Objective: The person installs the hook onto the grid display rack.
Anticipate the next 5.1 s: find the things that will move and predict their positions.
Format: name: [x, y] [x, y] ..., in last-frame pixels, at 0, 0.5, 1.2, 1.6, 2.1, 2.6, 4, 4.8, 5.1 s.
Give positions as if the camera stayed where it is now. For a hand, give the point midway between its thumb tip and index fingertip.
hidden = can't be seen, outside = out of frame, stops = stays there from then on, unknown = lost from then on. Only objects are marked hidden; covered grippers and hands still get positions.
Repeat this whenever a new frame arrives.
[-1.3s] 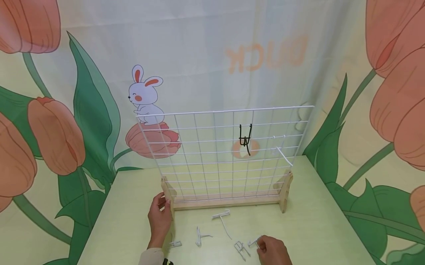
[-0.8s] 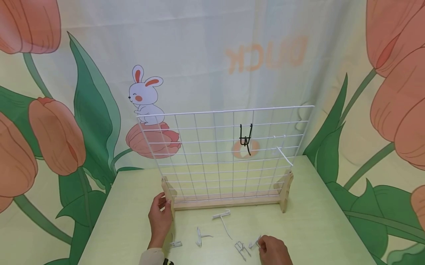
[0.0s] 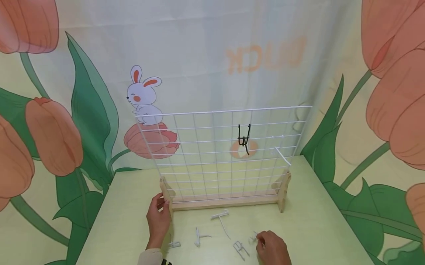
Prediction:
short white metal hook: [254, 238] [254, 224] [253, 217] [249, 209] [244, 195] [237, 186] [226, 168] stops
right hand: [255, 232] [253, 219] [253, 209] [251, 204] [245, 193] [239, 184] [226, 167] [224, 170] [224, 171]

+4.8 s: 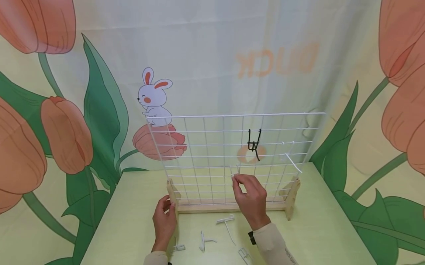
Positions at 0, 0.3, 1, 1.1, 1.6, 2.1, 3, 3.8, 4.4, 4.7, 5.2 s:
right hand: [232, 174] [232, 175] [232, 179] [233, 180] [237, 186] [244, 203] [244, 232] [244, 242] [241, 242] [242, 242] [241, 236]

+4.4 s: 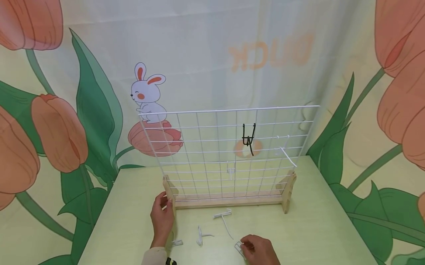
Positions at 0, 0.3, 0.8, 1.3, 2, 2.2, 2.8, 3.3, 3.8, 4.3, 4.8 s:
medium white metal hook: [239, 247] [239, 247] [238, 245] [236, 236] [235, 220] [235, 212] [237, 196] [233, 191] [230, 190] [227, 186] [223, 179]
right hand: [238, 236] [239, 236] [238, 231] [237, 225] [238, 211] [239, 205] [242, 191] [238, 185] [235, 185] [233, 184] [228, 179]

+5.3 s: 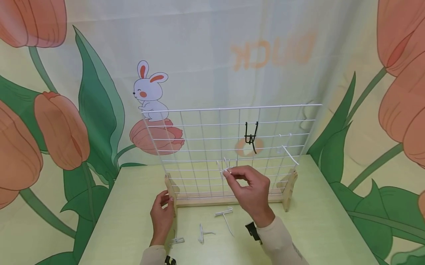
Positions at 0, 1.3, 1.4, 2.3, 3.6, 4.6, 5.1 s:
medium white metal hook: [222, 169] [214, 146] stops
right hand: [226, 171] [213, 150] [212, 150] [213, 156] [228, 194] [226, 207] [226, 209]

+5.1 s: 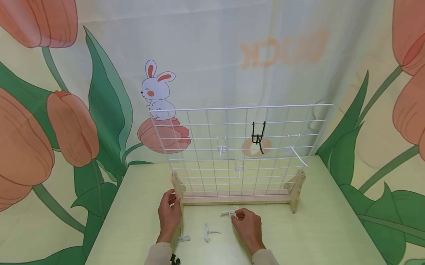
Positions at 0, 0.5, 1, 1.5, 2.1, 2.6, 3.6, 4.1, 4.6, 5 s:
long white metal hook: [230, 215] [230, 214] [229, 215] [230, 215] [231, 215] [232, 216] [232, 210] [227, 203] [222, 198] [217, 192]
right hand: [231, 208] [230, 210] [229, 212] [231, 213] [231, 213] [232, 212] [232, 204] [228, 198] [224, 194] [219, 188]

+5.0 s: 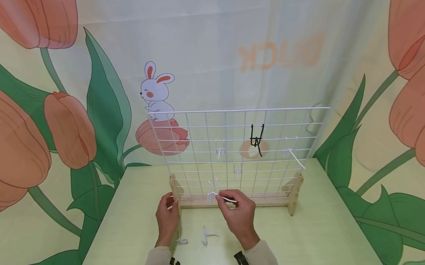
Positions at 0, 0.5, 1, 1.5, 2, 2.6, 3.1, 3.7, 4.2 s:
long white metal hook: [215, 194] [210, 189] [207, 179] stops
right hand: [217, 190] [212, 184] [208, 177] [204, 175] [204, 173] [204, 173] [204, 176] [206, 179] [209, 186]

